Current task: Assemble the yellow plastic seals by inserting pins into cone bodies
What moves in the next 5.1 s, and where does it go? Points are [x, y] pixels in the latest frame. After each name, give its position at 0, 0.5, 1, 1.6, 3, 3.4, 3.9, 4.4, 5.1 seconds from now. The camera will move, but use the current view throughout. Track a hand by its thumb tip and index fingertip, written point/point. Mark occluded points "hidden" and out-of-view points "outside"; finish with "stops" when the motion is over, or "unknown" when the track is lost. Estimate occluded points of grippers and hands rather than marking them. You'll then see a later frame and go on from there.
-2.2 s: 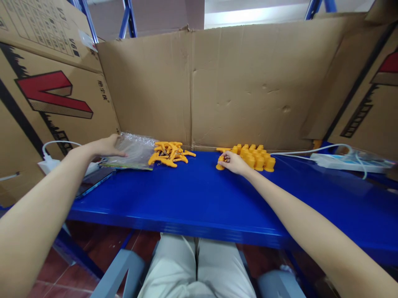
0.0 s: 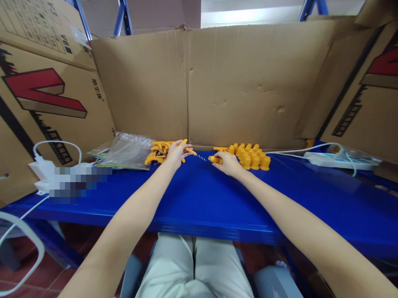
yellow T-handle pin with metal spiral: [187, 151] [188, 152] [195, 158] stops
left hand: [189, 146]/[183, 139] [189, 147]/[185, 141] [196, 155]/[193, 146] [194, 162]/[194, 158] [194, 162]/[193, 156] stops
right hand: [213, 164]/[212, 159] [213, 164]/[212, 159] [211, 163]/[209, 158] [211, 164]/[207, 158] [214, 159]/[212, 154] [215, 158]/[213, 157] [215, 161]/[212, 153] [215, 157]/[214, 159] [213, 153]/[213, 161]

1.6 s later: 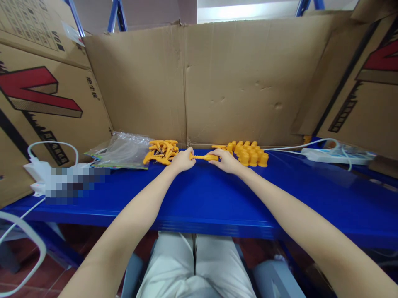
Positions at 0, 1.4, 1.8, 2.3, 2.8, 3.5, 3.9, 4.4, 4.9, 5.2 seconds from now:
right hand: [209, 161]/[205, 156] [212, 157]/[211, 152] [213, 156]/[211, 155] [213, 159]/[211, 151] [213, 154]/[213, 156] [212, 151]/[212, 158] [208, 160]/[206, 155] stops

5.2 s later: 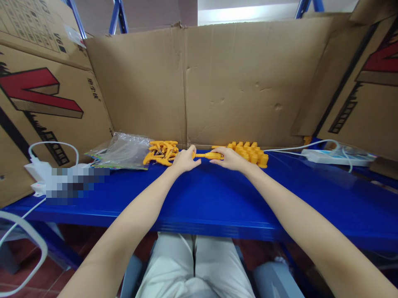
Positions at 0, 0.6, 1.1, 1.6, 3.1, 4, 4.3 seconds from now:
yellow T-handle pin with metal spiral: [198, 155] [198, 155] [199, 154] [196, 154] [213, 145] stops
left hand: [200, 160]/[195, 154] [199, 160]/[196, 154] [199, 159]/[196, 153] [200, 160]/[196, 150] [200, 162]/[202, 159] [201, 163]/[202, 162] [201, 164]/[202, 163]
right hand: [210, 161]/[208, 154] [210, 160]/[209, 155] [210, 160]/[209, 155] [214, 149]/[210, 147] [215, 153]/[212, 154] [228, 145]/[227, 143] [232, 148]/[229, 146]

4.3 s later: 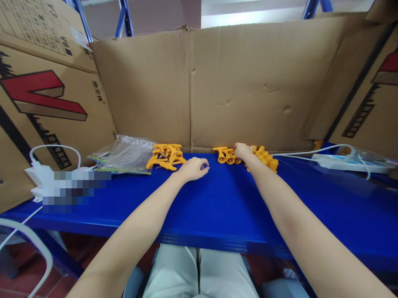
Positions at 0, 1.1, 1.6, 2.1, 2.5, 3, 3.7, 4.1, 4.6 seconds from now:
yellow T-handle pin with metal spiral: hidden hidden hidden hidden hidden [170, 156] [194, 148] [197, 161] [202, 164]
yellow plastic cone body: hidden [234, 170] [234, 170] [234, 170] [234, 169] [234, 169] [231, 159] [223, 163] [217, 165]
left hand: [207, 169]/[207, 168] [105, 177]/[89, 163] [105, 178]/[88, 163] [129, 152]/[125, 142] [169, 160]/[175, 157] [179, 162]/[173, 157] [192, 150]/[195, 147] [197, 162]/[200, 161] [201, 165]/[204, 163]
right hand: [238, 152]/[235, 149] [232, 165]/[230, 160] [232, 166]/[230, 161] [231, 167]/[231, 164] [230, 168]/[232, 165] [231, 169]/[233, 167] [226, 165]/[228, 160] [222, 168]/[220, 163] [216, 169]/[211, 162]

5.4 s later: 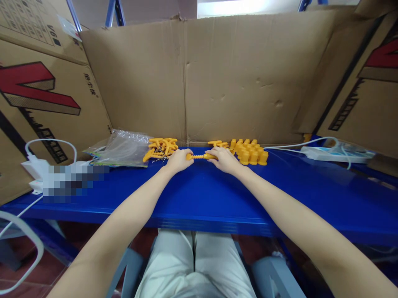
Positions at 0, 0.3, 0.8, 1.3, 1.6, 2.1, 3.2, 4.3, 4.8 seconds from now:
right hand: [209, 160]/[204, 153] [207, 160]/[203, 153] [211, 156]/[210, 155] [210, 157]/[211, 153] [211, 150]/[213, 159] [212, 145]/[216, 160] [209, 158]/[210, 148] [209, 159]/[210, 157] [210, 163]/[208, 150]

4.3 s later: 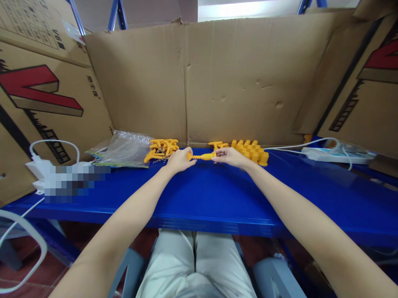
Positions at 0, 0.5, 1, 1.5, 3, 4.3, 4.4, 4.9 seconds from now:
yellow T-handle pin with metal spiral: [193, 156] [192, 156] [192, 156] [192, 152] [208, 145] stops
left hand: [195, 161]/[191, 156] [194, 160]/[191, 156] [195, 161]/[191, 156] [193, 158]/[192, 146] [186, 157]/[186, 151] [168, 153]/[169, 151] [165, 155]/[164, 153] [171, 159]/[174, 157]
right hand: [210, 160]/[211, 157] [211, 164]/[208, 151] [210, 162]/[209, 155] [210, 150]/[210, 145] [212, 155]/[206, 149] [229, 162]/[235, 162] [229, 163]/[234, 163] [227, 163]/[232, 163]

